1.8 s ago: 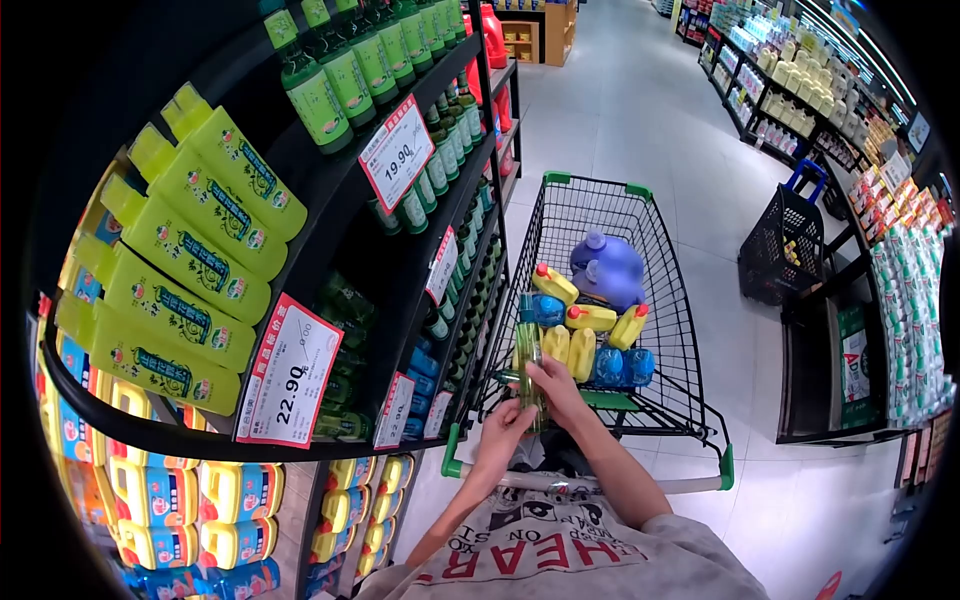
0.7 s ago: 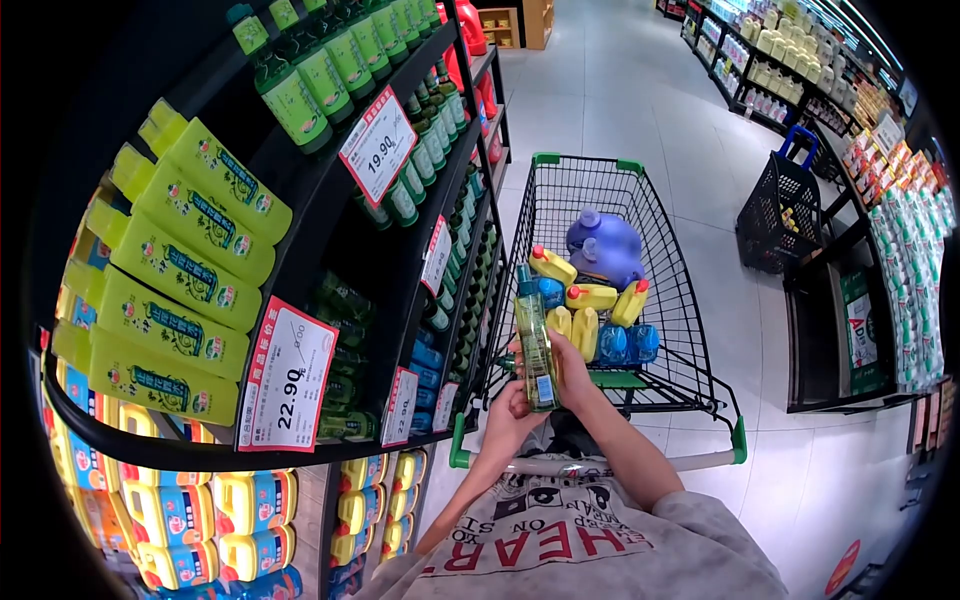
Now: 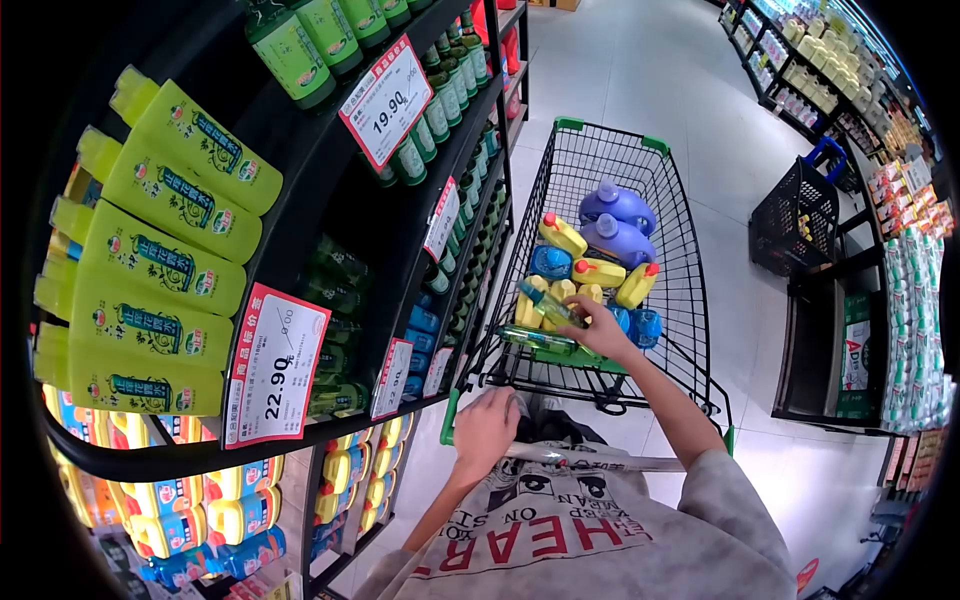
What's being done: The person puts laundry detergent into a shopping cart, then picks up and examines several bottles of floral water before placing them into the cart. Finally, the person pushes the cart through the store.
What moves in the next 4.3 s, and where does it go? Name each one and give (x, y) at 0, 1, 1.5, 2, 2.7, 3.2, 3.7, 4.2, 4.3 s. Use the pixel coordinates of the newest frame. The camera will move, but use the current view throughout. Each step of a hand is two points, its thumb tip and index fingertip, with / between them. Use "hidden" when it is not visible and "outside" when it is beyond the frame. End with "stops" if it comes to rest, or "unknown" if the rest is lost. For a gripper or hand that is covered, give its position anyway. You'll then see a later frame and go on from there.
clear green spray bottle: (552, 307) (546, 311) (535, 317) (499, 275) stops
lime-green floral water spray bottle: (206, 145) (206, 145) (206, 145) (206, 145) (203, 141) outside (517, 235) (502, 270) (501, 270)
left hand: (515, 406)/(513, 394) (515, 374)/(513, 365) (507, 374)/(501, 366) (495, 380)/(488, 368) (477, 355)/(468, 348) (482, 356)/(468, 345) (481, 320)/(478, 320) (484, 295)/(513, 294) (486, 296)/(516, 295)
right hand: (560, 328)/(565, 303) (551, 326)/(558, 300) (544, 328)/(551, 310) (350, 204)/(354, 168) (209, 172)/(211, 119) (364, 19)/outside (516, 239)/(514, 225) (512, 270)/(504, 259) (513, 269)/(506, 259)

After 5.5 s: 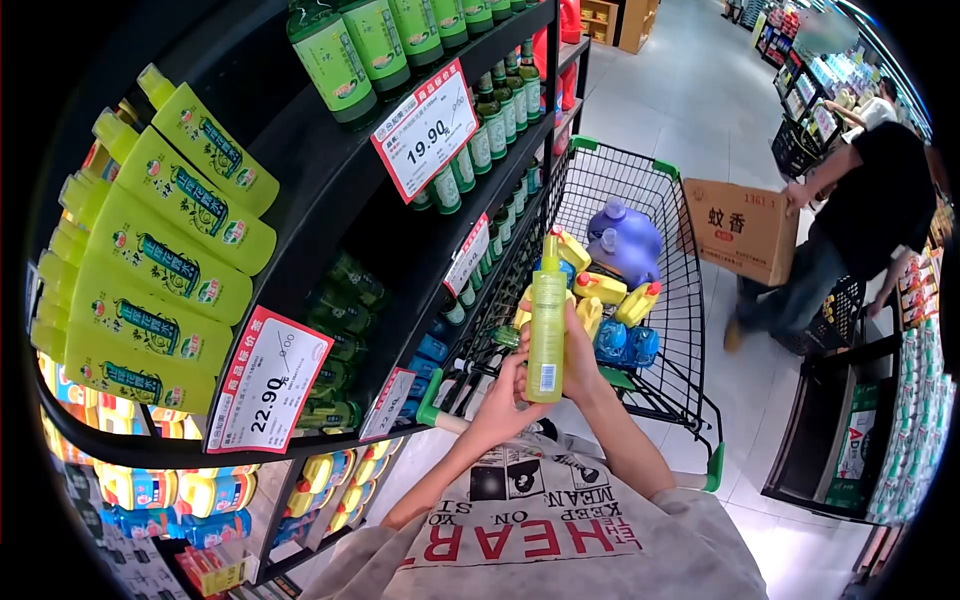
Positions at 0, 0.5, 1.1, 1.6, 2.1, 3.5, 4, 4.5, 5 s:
lime-green floral water spray bottle: (546, 327) (546, 328) (545, 327) (621, 291) (606, 354) (619, 366) stops
lime-green floral water spray bottle: (192, 202) (192, 202) (192, 202) (192, 202) (192, 202) (192, 202) (190, 185) (525, 265) (512, 322)
left hand: (552, 403)/(533, 357) (553, 403)/(536, 359) (542, 404)/(534, 367) (520, 395)/(516, 377) (521, 393)/(516, 376) (519, 401)/(516, 382) (519, 398)/(516, 382) (506, 357)/(536, 359) (491, 343)/(531, 350)
right hand: (573, 299)/(523, 304) (569, 300)/(520, 305) (568, 299)/(520, 304) (635, 277)/(616, 272) (608, 370)/(606, 346) (236, 172)/(239, 136) (176, 232)/(194, 177) (509, 282)/(508, 259) (534, 310)/(506, 312)

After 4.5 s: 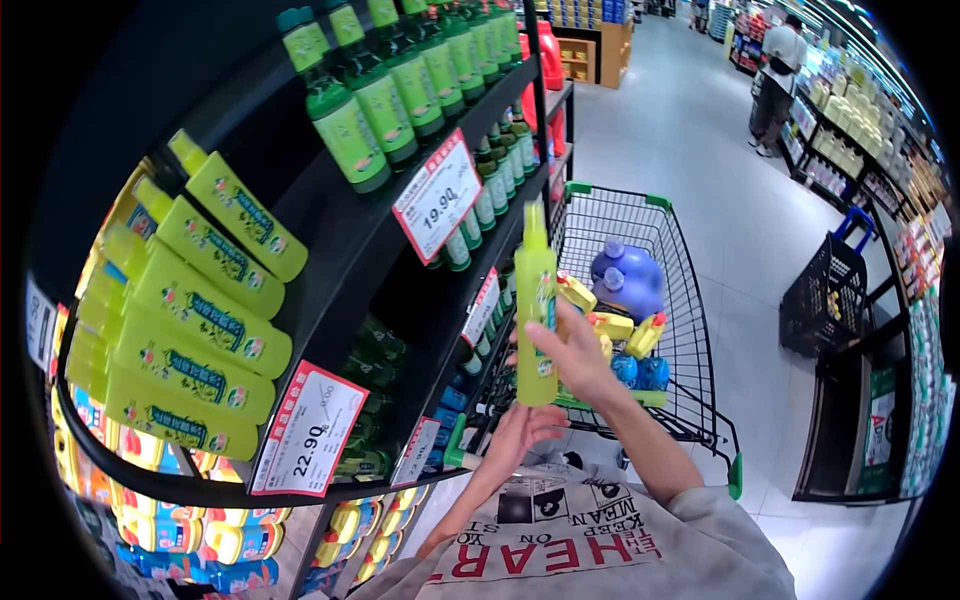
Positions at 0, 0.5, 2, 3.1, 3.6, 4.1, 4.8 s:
lime-green floral water spray bottle: (535, 312) (528, 366) (547, 363) (550, 362) (551, 363) (588, 331) (633, 391)
left hand: (525, 398)/(553, 397) (511, 386)/(548, 390) (552, 411)/(546, 388) unknown
right hand: (524, 328)/(520, 308) (547, 352)/(522, 357) (551, 356)/(545, 348) (566, 347)/(534, 351) (568, 348)/(534, 349) (602, 326)/(582, 318) (628, 405)/(627, 385)

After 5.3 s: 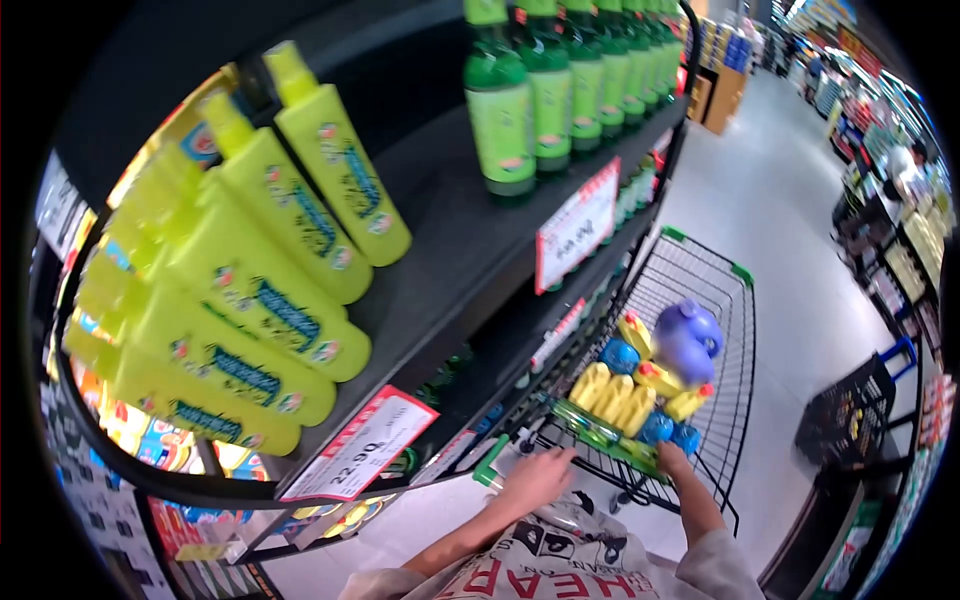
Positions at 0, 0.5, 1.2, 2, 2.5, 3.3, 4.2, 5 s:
lime-green floral water spray bottle: (270, 292) (270, 292) (259, 286) (621, 411) (606, 417) (641, 423) (650, 444) (655, 446)
left hand: (572, 472)/(570, 454) (571, 472)/(571, 455) (567, 468)/(567, 450) (569, 427)/(597, 430) (564, 426)/(591, 442) (603, 476)/(599, 439) (605, 497)/(608, 449) (602, 494)/(606, 451)
right hand: (658, 462)/(657, 451) (596, 321)/(593, 303) (273, 351)/(274, 268) (611, 416)/(613, 393) (616, 415)/(597, 404) (627, 413)/(621, 402) (648, 411)/(606, 408) (643, 405)/(603, 407)

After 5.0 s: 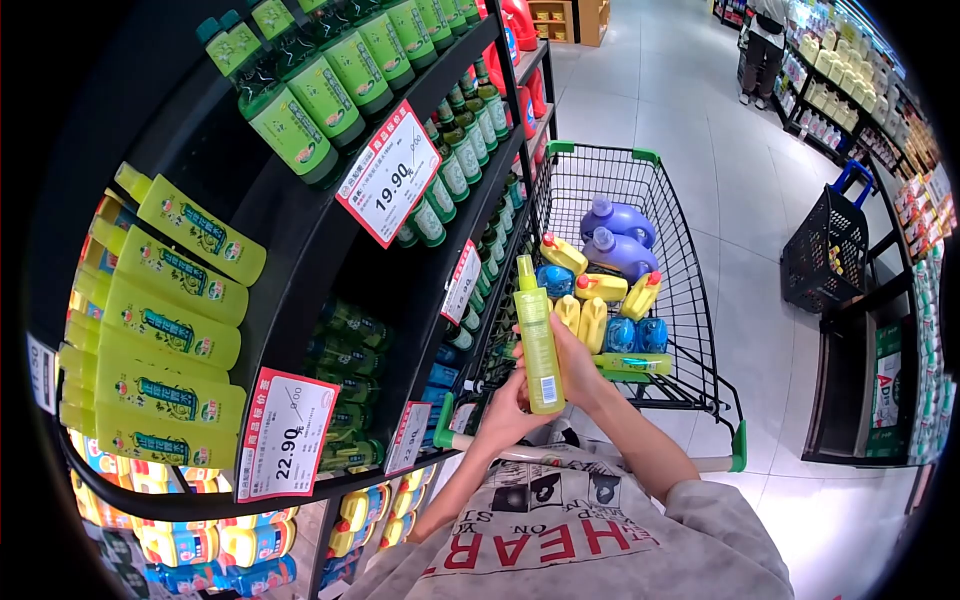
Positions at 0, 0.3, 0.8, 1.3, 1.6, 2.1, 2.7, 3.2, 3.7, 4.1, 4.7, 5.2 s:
lime-green floral water spray bottle: (537, 342) (537, 342) (545, 334) (620, 334) (620, 365) (648, 333) stops
green glass floral water bottle with white label: hidden hidden hidden hidden hidden hidden (429, 220) (445, 208) (462, 194) (477, 182) (585, 239) (583, 258)
left hand: (558, 415)/(544, 371) (556, 414)/(544, 371) (553, 402)/(545, 379) (549, 394)/(545, 382) (549, 391)/(545, 380) (549, 381)/(545, 371) (552, 344)/(551, 339) (558, 314)/(557, 311) (558, 304)/(556, 300) (554, 312)/(553, 306) (536, 257)/(572, 266) (562, 264)/(593, 267)

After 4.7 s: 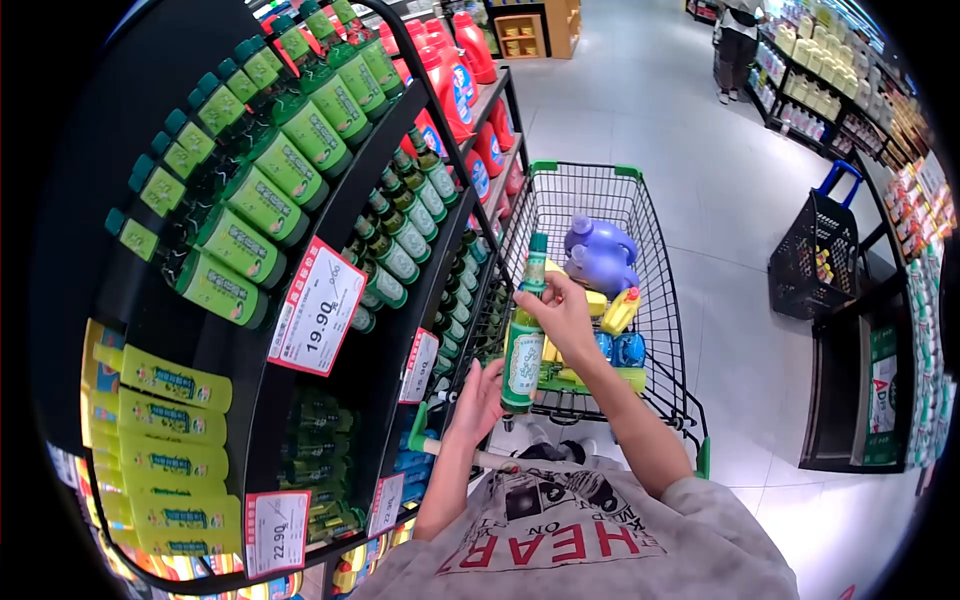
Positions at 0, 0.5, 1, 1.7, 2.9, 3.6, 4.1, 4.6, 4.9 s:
green glass floral water bottle with white label: (525, 333) (527, 344) (515, 346) (508, 350) (539, 352) (562, 317) (543, 320) (530, 335) (530, 337)
left hand: (474, 358)/(516, 357) (504, 357)/(537, 355) (494, 356)/(526, 360) (504, 376)/(505, 366) (552, 425)/(528, 379) (500, 417)/(490, 382) (496, 407)/(486, 385) stops
right hand: (516, 295)/(530, 291) (527, 315)/(519, 309) (518, 318)/(509, 305) (509, 319)/(498, 314) (563, 312)/(531, 315) (596, 282)/(574, 278) (531, 308)/(531, 297) (521, 341)/(522, 330) (518, 341)/(522, 333)

